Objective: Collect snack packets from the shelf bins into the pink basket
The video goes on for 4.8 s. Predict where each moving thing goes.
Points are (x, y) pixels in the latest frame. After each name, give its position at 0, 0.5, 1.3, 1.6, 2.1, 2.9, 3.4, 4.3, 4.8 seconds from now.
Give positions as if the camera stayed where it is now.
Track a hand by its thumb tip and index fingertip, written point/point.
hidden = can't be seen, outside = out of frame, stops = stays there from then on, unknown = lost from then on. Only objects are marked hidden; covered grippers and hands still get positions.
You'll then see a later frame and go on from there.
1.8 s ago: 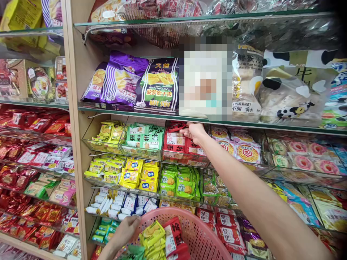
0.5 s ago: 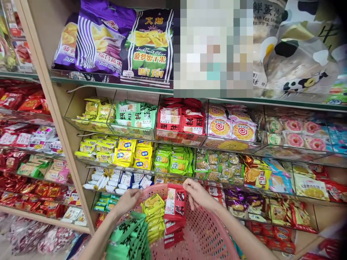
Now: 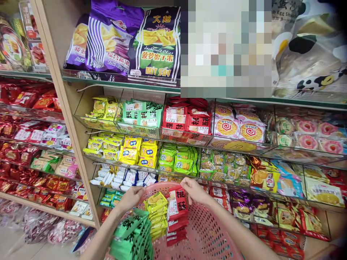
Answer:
pink plastic basket: (178, 230) (175, 231) (176, 232) (175, 234) (176, 235) (174, 212) (173, 201) (174, 204) (174, 205)
red snack packet: (178, 201) (176, 204) (178, 210) (177, 213) (179, 214) (175, 202) stops
left hand: (147, 188)/(141, 197) (149, 189)/(143, 199) (151, 191)/(145, 200) (151, 191)/(145, 200) (152, 192)/(148, 201) unknown
right hand: (180, 183)/(182, 188) (179, 187)/(180, 182) (179, 196)/(180, 197) (179, 199)/(179, 201) (180, 200)/(178, 201) (188, 161)/(185, 167) (210, 114)/(208, 113) (216, 108)/(210, 107) (219, 105)/(215, 108)

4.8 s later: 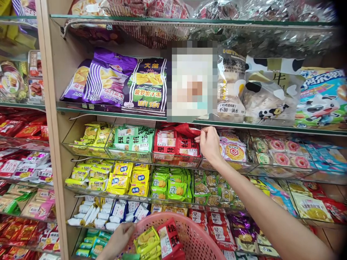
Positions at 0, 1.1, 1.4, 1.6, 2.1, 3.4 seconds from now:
pink plastic basket: (171, 243) outside outside outside outside outside
red snack packet: (188, 131) (174, 234) (173, 235) (175, 239) (176, 242) (178, 237)
left hand: (139, 222)/(133, 235) (141, 224)/(133, 237) (142, 224)/(136, 238) (143, 224)/(137, 237) (142, 223)/(137, 237) (148, 226)/(144, 239)
right hand: (204, 131)/(201, 133) (191, 228)/(186, 226) (192, 235)/(186, 234) (194, 245)/(186, 240) (200, 257)/(189, 251) (166, 252)/(164, 250)

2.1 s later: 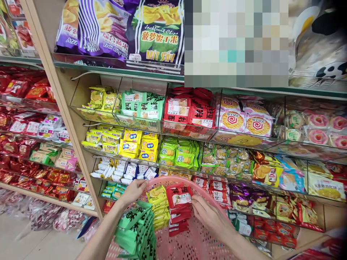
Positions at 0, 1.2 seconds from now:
right hand: (200, 209)/(190, 204) (170, 203)/(169, 201)

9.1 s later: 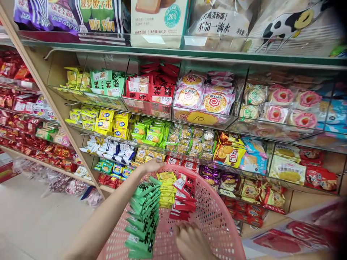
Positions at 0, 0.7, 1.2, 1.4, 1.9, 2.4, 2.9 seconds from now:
pink plastic basket: (175, 219) (174, 229) (173, 234) (173, 236) (176, 236) (177, 237) (178, 240)
pink spiral cracker packet: (182, 230) (177, 238) (172, 252) (174, 255) (175, 253) (170, 242) (167, 233)
right hand: (183, 235)/(177, 234) (160, 243)/(161, 238) (175, 245)/(171, 236) (184, 252)/(164, 236) outside/(167, 234) outside/(167, 222) (167, 249)/(166, 222)

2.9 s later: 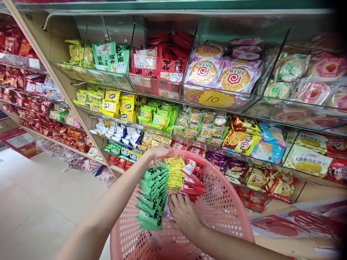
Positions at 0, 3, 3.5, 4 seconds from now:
pink spiral cracker packet: (236, 79) (236, 79) (236, 79) (234, 71)
right hand: (171, 220)/(170, 199) (267, 85)/(254, 87) (225, 72)/(231, 63) (223, 74)/(236, 63)

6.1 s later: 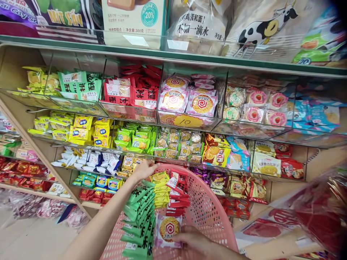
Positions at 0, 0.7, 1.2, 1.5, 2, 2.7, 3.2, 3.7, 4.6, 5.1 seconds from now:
pink plastic basket: (171, 218) (171, 217) (170, 217) (170, 210) (171, 192) (172, 189) (171, 188) (173, 197) (173, 220) (173, 217)
pink spiral cracker packet: (169, 230) (168, 225) (168, 228) (168, 226) hidden hidden hidden (170, 217) stops
pink spiral cracker packet: (173, 101) (173, 101) (173, 101) (173, 101) (173, 101) (171, 100) (175, 96) (195, 106) (182, 212) (186, 224)
right hand: (171, 239)/(173, 232) (169, 235)/(169, 225) (171, 223)/(172, 229) (177, 230)/(180, 231) (191, 104)/(193, 108) (184, 104)/(185, 107) (189, 96)/(190, 99) (214, 104)/(214, 112) (192, 195)/(192, 205) (184, 204)/(177, 205)

